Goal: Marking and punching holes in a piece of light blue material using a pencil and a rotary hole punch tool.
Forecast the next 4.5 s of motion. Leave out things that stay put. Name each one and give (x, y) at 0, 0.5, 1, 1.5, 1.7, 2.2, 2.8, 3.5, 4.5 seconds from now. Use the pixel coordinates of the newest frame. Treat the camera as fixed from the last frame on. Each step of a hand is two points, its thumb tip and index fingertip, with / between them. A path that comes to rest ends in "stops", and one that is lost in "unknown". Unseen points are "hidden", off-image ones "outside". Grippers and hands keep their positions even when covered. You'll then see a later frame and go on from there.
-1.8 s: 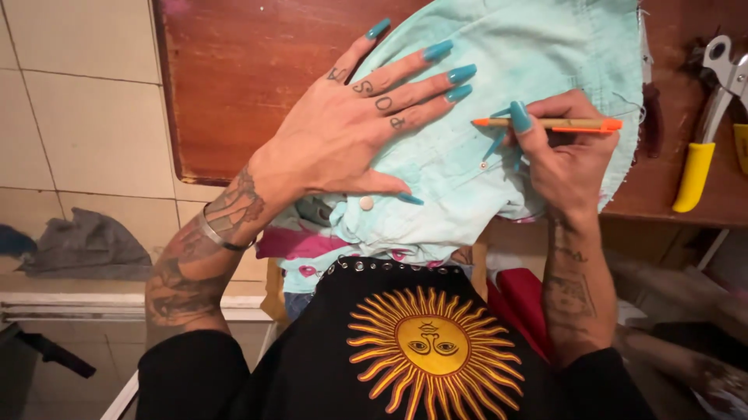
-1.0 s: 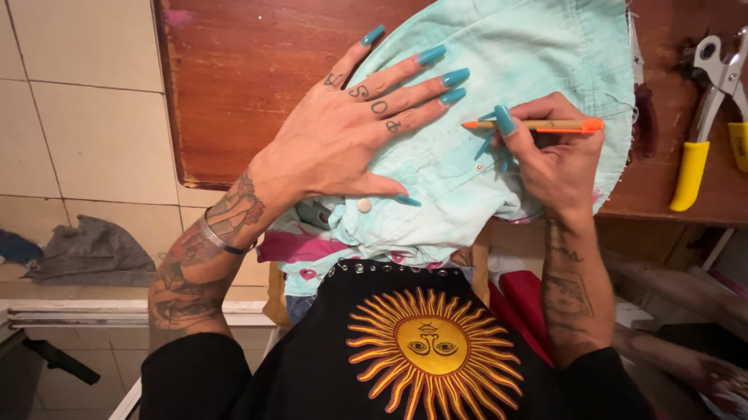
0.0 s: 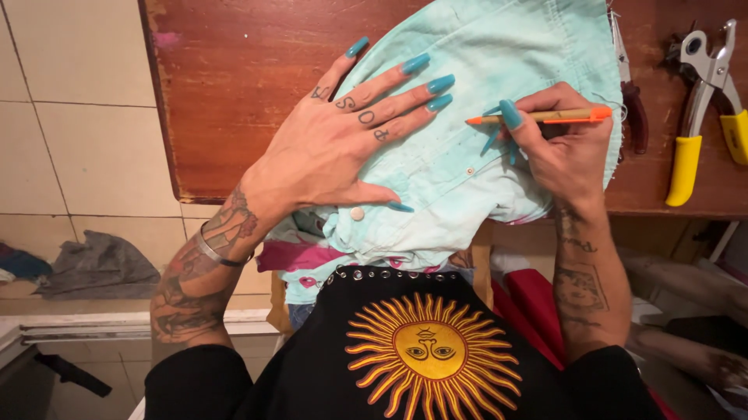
light blue denim garment: (482, 126) (482, 126) (482, 126) (482, 126) (482, 126) (482, 126) (478, 122) (487, 90) (487, 90)
orange and tan pen: (540, 117) (537, 116) (569, 106) (571, 109) (565, 106) (558, 105) (661, 87) (549, 112) (541, 106)
left hand: (407, 209)/(437, 107) (407, 210)/(437, 107) (406, 208)/(434, 109) (411, 208)/(439, 105) (410, 207)/(438, 106) (413, 207)/(440, 104) (443, 174)/(481, 86) (424, 142)/(487, 56) (422, 145)/(485, 55)
right hand: (506, 109)/(512, 111) (503, 109)/(510, 111) (539, 90)/(544, 98) (537, 93)/(543, 105) (532, 92)/(536, 101) (524, 93)/(530, 100) (629, 87)/(644, 76) (522, 111)/(522, 120) (512, 111)/(516, 113)

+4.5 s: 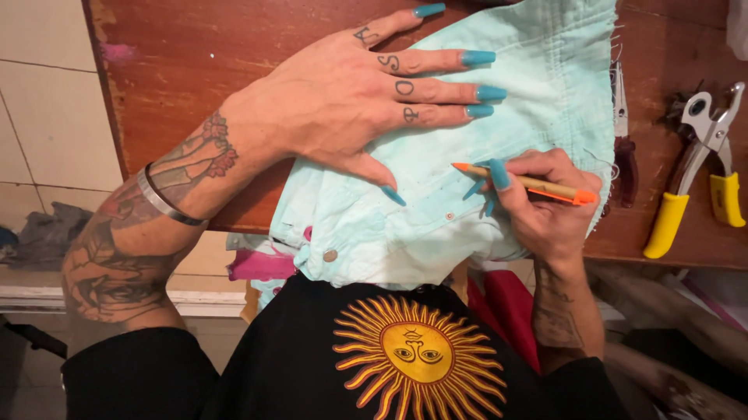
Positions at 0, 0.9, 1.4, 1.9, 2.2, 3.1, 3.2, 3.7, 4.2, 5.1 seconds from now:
light blue denim garment: (470, 152) (493, 178) (459, 217) (459, 217) (459, 217) (459, 217) (459, 217) (459, 217) (454, 208) (446, 203)
orange and tan pen: (526, 182) (728, 285) outside outside outside outside stops
yellow-handled rotary hole punch: (701, 161) (701, 161) (701, 161) (701, 161) (713, 158) (477, 375) (483, 370) (551, 272) (545, 242) (535, 238)
left hand: (398, 204)/(474, 115) (443, 166)/(487, 68) (366, 224)/(321, 160) (322, 303)/(291, 282) (318, 326)/(305, 311) outside/(529, 417) outside (442, 293)/(433, 270) (435, 263)/(429, 238) (429, 259)/(425, 236)
right hand: (497, 171)/(502, 170) outside outside (693, 219)/outside (649, 221)/(735, 227) outside/(491, 366) (476, 414)/(467, 363) (553, 338)/(541, 331) (562, 305)/(571, 320) (550, 301)/(551, 303)

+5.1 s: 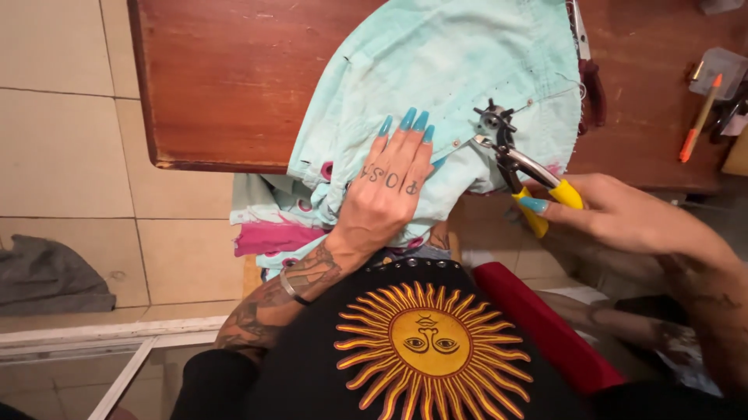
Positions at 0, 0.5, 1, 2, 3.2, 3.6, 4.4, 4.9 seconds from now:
light blue denim garment: (442, 117) (433, 100) (455, 119) (477, 135) (473, 142) (476, 141) (471, 148) (465, 150)
yellow-handled rotary hole punch: (519, 163) (507, 144) (513, 169) (511, 208) (504, 210) (502, 210) (484, 222) (489, 229)
left hand: (434, 166)/(429, 144) (435, 165)/(423, 147) (438, 123)/(373, 65) (469, 181)/(434, 116) (476, 199)/(447, 105) (474, 197)/(444, 104) (463, 209)/(438, 132) (458, 213)/(439, 114)
right hand: (541, 209)/(542, 217) (531, 185)/(544, 177) (525, 208)/(519, 192) (512, 237)/(495, 211) (503, 248)/(492, 230) (501, 247)/(493, 225) (459, 254)/(475, 250) (480, 258)/(458, 257)

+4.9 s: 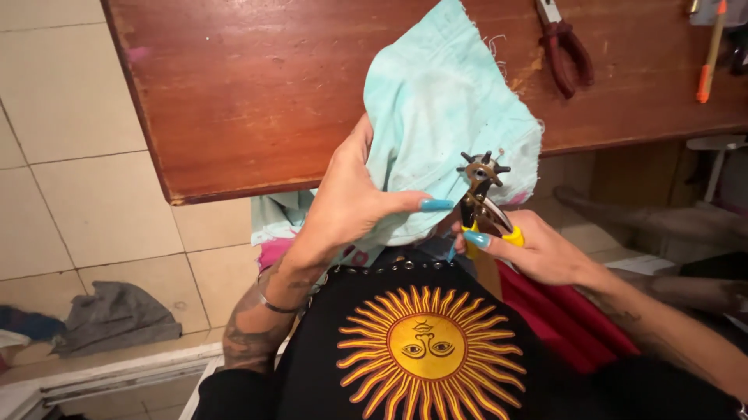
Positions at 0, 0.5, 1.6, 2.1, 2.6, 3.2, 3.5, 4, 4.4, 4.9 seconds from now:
light blue denim garment: (435, 134) (441, 133) (441, 135) (441, 139) (445, 142) (444, 150) (447, 157) (451, 161) stops
yellow-handled rotary hole punch: (483, 207) (483, 207) (491, 209) (486, 207) (478, 211) (495, 221) (490, 223) (489, 221) (483, 221) (499, 224)
left hand: (432, 195)/(402, 105) (438, 197)/(403, 107) (436, 199)/(400, 108) (430, 210)/(410, 125) (434, 214)/(412, 130) (434, 214)/(415, 144) (440, 219)/(414, 142) (440, 226)/(413, 151) (443, 228)/(415, 153) (446, 219)/(421, 140)
right hand: (475, 237)/(458, 239) (474, 240)/(460, 246) (478, 243)/(454, 247) (479, 239)/(460, 238) (457, 245)/(469, 251) (481, 255)/(467, 263) (478, 257)/(481, 258) (482, 252)/(477, 259) (468, 257)/(471, 260) (481, 254)/(474, 263)

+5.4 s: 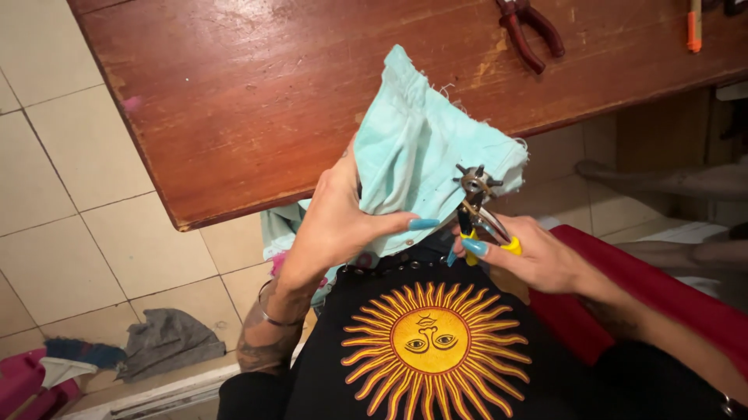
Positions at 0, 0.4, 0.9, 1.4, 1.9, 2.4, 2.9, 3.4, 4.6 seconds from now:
light blue denim garment: (423, 161) (419, 157) (428, 132) (430, 130) (421, 131) (420, 137) (425, 121) (420, 118) (358, 120)
yellow-handled rotary hole punch: (480, 215) (484, 211) (484, 206) (487, 213) (484, 200) (490, 183) (542, 145) (595, 183) (619, 25)
left hand: (417, 219)/(387, 129) (413, 207)/(379, 118) (382, 137)/(365, 117) (386, 158)/(364, 127) (405, 173)/(359, 134) (402, 156)/(366, 114) (383, 150)/(392, 135) (383, 157)/(383, 142) (377, 182)/(365, 154)
right hand: (473, 248)/(459, 241) (475, 239)/(477, 256) (475, 246)/(466, 232) (476, 248)/(481, 241) (481, 236)/(464, 205) (485, 212)/(483, 204) (536, 185)/(521, 183) (550, 229)/(545, 177) (596, 61)/(666, 25)

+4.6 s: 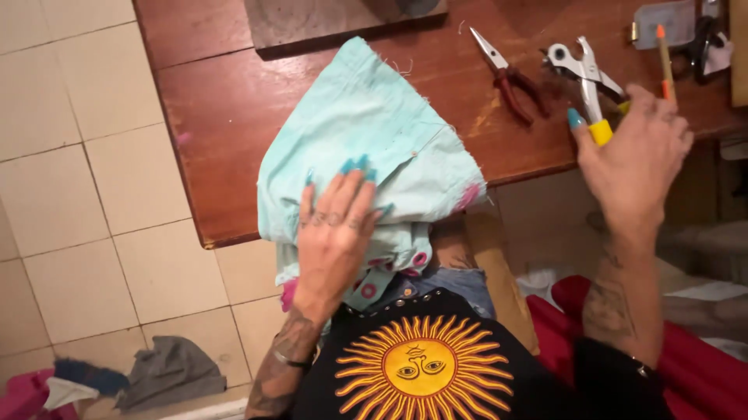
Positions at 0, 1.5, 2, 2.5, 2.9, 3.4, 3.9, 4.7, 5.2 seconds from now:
yellow-handled rotary hole punch: (594, 87) (582, 55) stops
left hand: (380, 209)/(371, 184) (287, 158)/(282, 137) (289, 156)/(282, 133) (284, 152)/(274, 131) (281, 153)/(274, 133) (283, 154)/(276, 134) (282, 154)/(275, 135) (279, 156)/(272, 135) (269, 152)/(267, 134)
right hand: (576, 116)/(634, 89) outside unknown

